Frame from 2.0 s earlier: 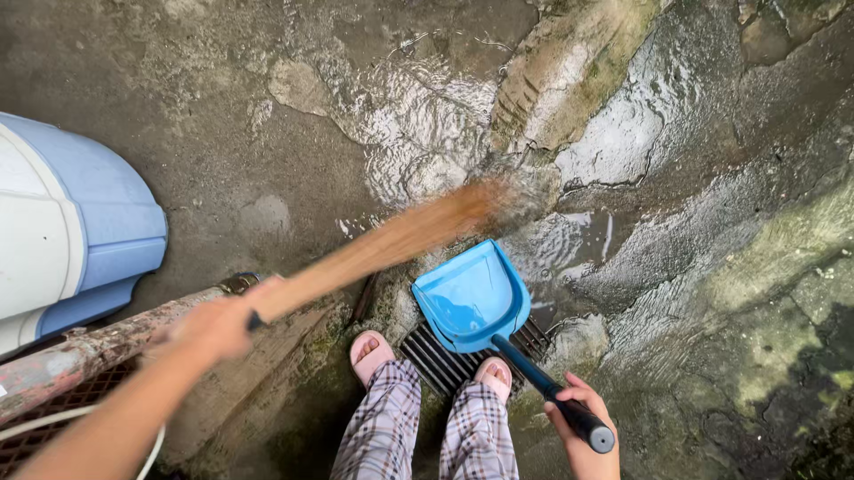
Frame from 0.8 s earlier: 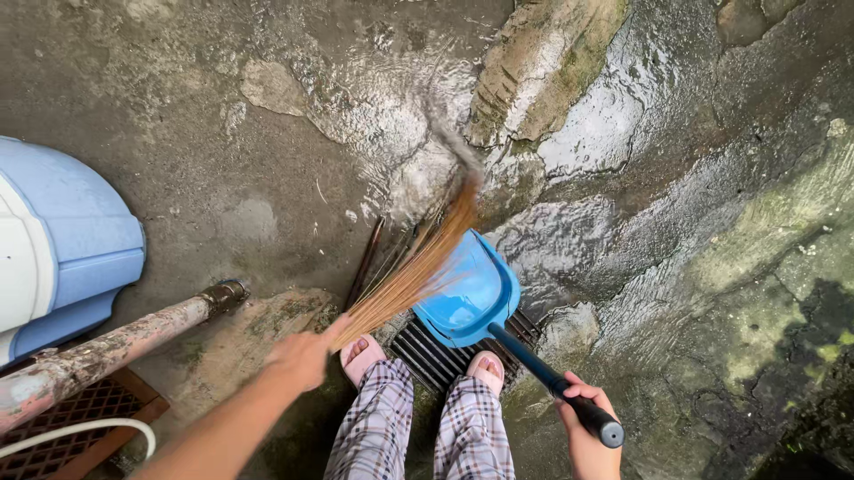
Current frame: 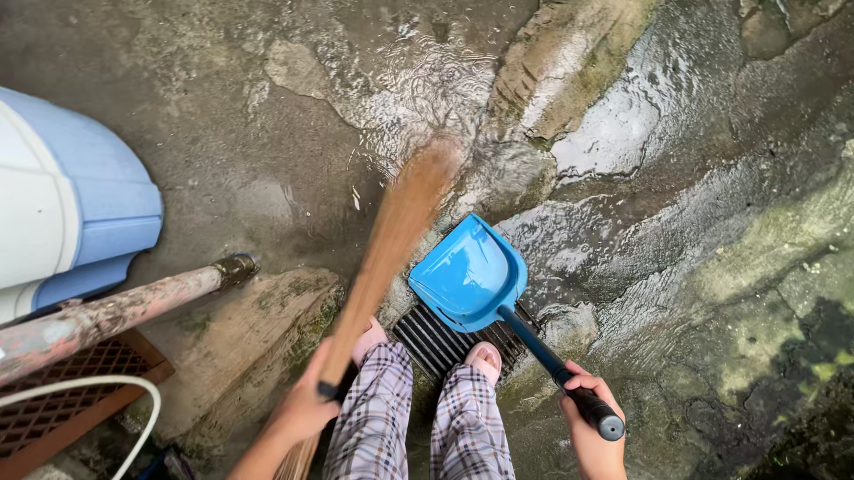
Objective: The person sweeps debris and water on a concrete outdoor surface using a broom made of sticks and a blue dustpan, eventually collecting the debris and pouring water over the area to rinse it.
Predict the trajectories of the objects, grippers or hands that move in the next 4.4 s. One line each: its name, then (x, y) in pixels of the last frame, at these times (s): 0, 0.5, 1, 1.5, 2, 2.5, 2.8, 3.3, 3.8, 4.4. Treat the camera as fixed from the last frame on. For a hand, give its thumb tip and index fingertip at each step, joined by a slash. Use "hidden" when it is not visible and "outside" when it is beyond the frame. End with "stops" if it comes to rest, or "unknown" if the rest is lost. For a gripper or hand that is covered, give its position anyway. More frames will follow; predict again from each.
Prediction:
brown stick broom: (367, 293) (300, 374) (246, 354) (320, 335) (383, 310) (290, 212) (395, 293) (405, 225) (320, 217) (342, 187)
blue long-handled dustpan: (475, 281) (442, 291) (436, 295) (466, 295) (479, 299) (479, 289) (487, 294) (494, 292) (500, 297) (509, 298)
left hand: (332, 408)/(324, 340) outside/(271, 436) (246, 473)/(211, 405) (233, 456)/(259, 383) (319, 384)/(337, 330) (284, 288)/(267, 254) (301, 349)/(339, 303) (367, 286)/(375, 237) (304, 296)/(286, 236) (283, 271)/(291, 204)
right hand: (562, 400)/(568, 386) (535, 389)/(540, 375) (538, 376)/(543, 363) (577, 390)/(584, 377) (581, 402)/(590, 391) (577, 405)/(588, 392) (576, 407)/(586, 395) (576, 412)/(588, 400) (576, 418)/(586, 404) (586, 418)/(597, 405)

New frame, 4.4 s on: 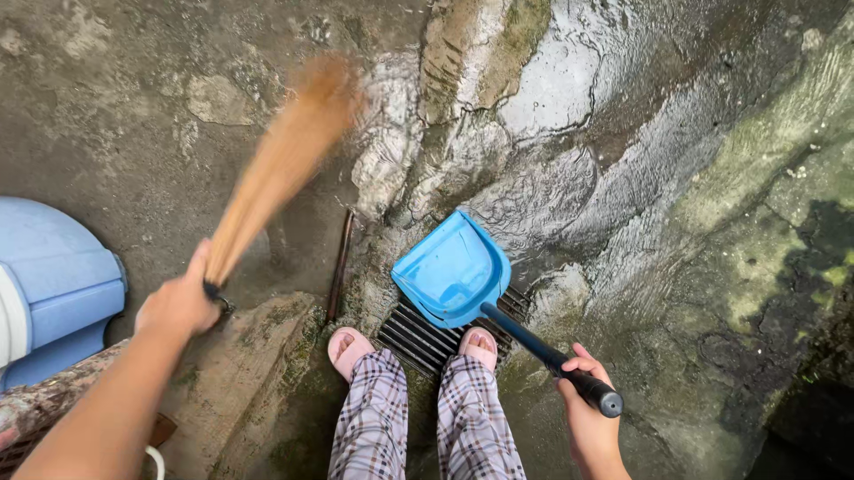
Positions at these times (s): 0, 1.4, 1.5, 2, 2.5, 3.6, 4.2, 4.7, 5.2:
brown stick broom: (256, 207) (227, 337) (310, 325) (227, 280) (307, 269) (378, 302) (343, 244) (254, 294) (276, 291)
blue long-handled dustpan: (458, 277) (452, 299) (449, 296) (452, 294) (463, 287) (470, 289) (477, 290) stops
left hand: (213, 306)/(206, 237) (263, 412)/(231, 354) (319, 412)/(305, 346) (222, 378)/(196, 315) (214, 384)/(242, 307) (344, 387)/(338, 333) (326, 319)/(315, 281) (282, 387)/(243, 335) (218, 419)/(212, 342)
right hand: (559, 383)/(566, 367) (548, 394)/(554, 376) (546, 391)/(550, 374) (552, 390)/(560, 375) (559, 386)/(566, 372) (562, 388)/(569, 371) (569, 394)/(577, 378) stops

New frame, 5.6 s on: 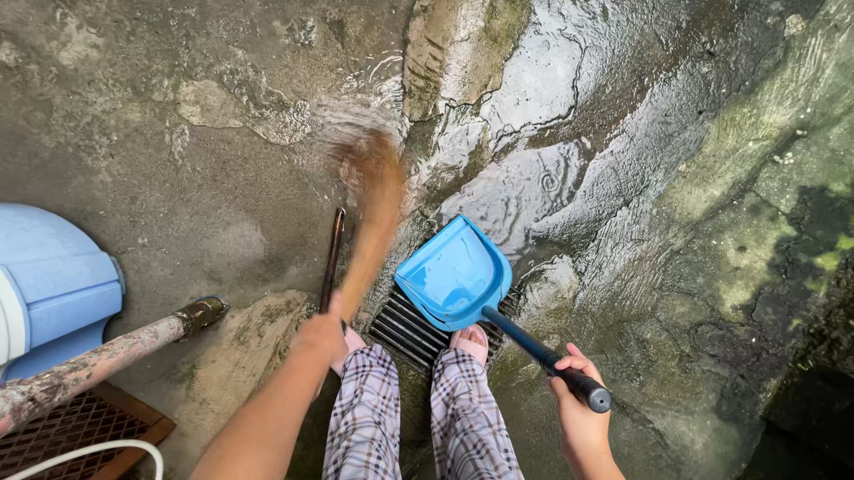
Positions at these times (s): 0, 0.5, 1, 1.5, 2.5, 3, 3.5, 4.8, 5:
brown stick broom: (363, 267) (261, 202) (353, 283) (381, 285) (254, 248) (301, 278) (432, 276) outside outside
blue long-handled dustpan: (460, 281) (458, 275) (455, 288) (451, 286) (457, 279) (473, 276) (504, 280) outside outside
left hand: (334, 345)/(331, 291) (282, 291)/(253, 268) (246, 365)/(267, 315) (330, 361)/(338, 310) (282, 316)/(248, 292) (252, 371)/(255, 316) (402, 356)/(397, 298) outside outside
right hand: (551, 382)/(558, 366) (550, 378)/(556, 363) (545, 381)/(551, 365) (539, 380)/(547, 363) (548, 375)/(553, 362) (562, 374)/(570, 359) (589, 371)/(599, 355) outside outside

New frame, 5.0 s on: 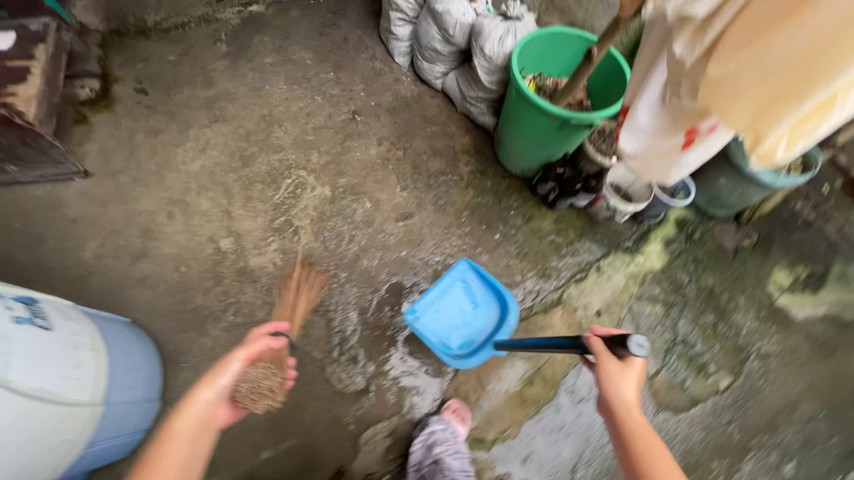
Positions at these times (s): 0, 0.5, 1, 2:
brown stick broom: (280, 333) (307, 170) outside outside
blue long-handled dustpan: (470, 319) (445, 166) (397, 42) outside
left hand: (281, 343)/(287, 328) (301, 160)/(311, 163) outside outside
right hand: (590, 337)/(596, 333) (516, 123)/(522, 111) outside outside

